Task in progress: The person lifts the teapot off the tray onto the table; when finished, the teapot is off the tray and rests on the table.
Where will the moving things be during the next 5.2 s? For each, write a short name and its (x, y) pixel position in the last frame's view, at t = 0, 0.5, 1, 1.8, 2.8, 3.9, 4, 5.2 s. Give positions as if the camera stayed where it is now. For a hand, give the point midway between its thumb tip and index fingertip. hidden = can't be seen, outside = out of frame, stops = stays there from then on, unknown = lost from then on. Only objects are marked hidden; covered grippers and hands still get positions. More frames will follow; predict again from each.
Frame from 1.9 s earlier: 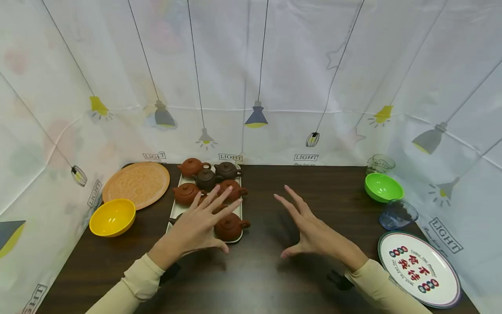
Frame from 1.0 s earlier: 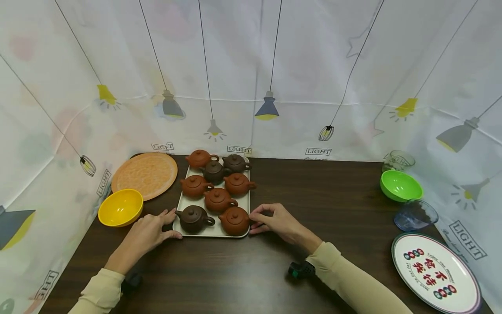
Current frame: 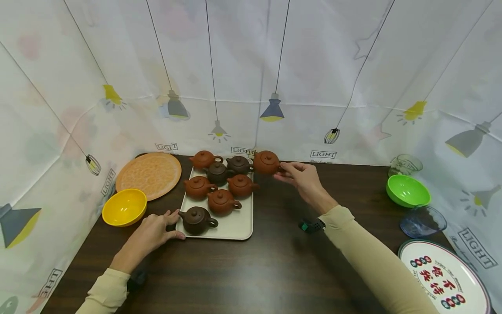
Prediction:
dark brown clay teapot: (197, 220) (197, 220) (197, 220) (196, 219) (263, 156) (289, 162) stops
reddish-brown clay teapot: (221, 201) (221, 201) (221, 201) (221, 201) (221, 201) (221, 201) (221, 201) (230, 185)
right hand: (287, 165) (284, 166) (282, 161) (219, 221) (280, 165) (302, 164) (298, 164) (252, 192)

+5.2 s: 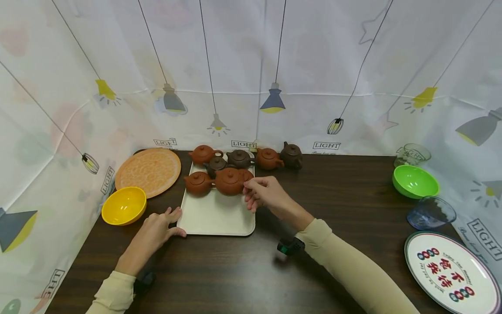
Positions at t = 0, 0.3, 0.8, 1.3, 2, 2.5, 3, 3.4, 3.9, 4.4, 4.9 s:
reddish-brown clay teapot: (230, 181) (266, 152) (316, 150) (316, 156) stops
reddish-brown clay teapot: (246, 177) (246, 177) (246, 177) (246, 177) (246, 177) (246, 178) (310, 140) (341, 152) (340, 158) stops
right hand: (253, 187) (286, 160) (326, 157) (330, 162) (263, 183) (269, 181) (327, 148) (355, 159) (351, 165) (348, 154) (238, 174)

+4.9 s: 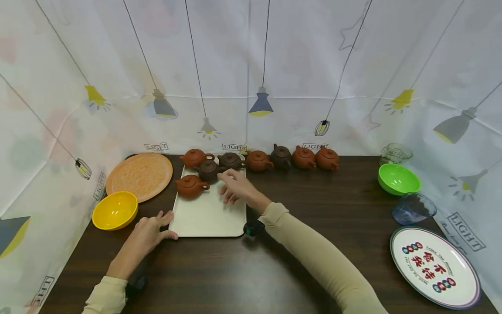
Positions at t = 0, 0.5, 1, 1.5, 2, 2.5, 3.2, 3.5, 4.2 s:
reddish-brown clay teapot: (190, 187) (190, 188) (210, 167) (337, 130) (351, 156) stops
dark brown clay teapot: (209, 171) (209, 171) (209, 171) (209, 171) (209, 171) (209, 171) (209, 171) (209, 171) (230, 165)
right hand: (229, 176) (210, 187) (235, 169) (348, 141) (359, 163) (363, 158) (236, 162) (227, 175) (249, 174)

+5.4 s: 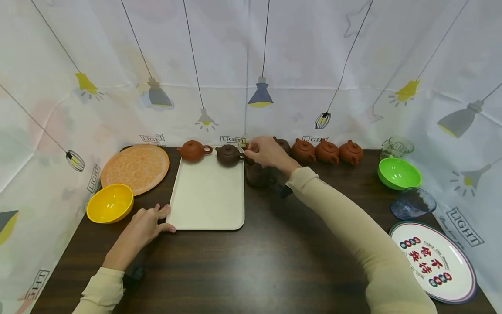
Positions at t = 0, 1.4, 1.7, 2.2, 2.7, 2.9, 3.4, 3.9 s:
dark brown clay teapot: (228, 155) (284, 163) (286, 175) stops
reddish-brown clay teapot: (192, 151) (192, 151) (192, 151) (192, 151) (192, 151) (192, 152) (194, 153) (240, 137)
right hand: (256, 155) (305, 166) (306, 178) (293, 168) (225, 145) (215, 147) (214, 158) (265, 143)

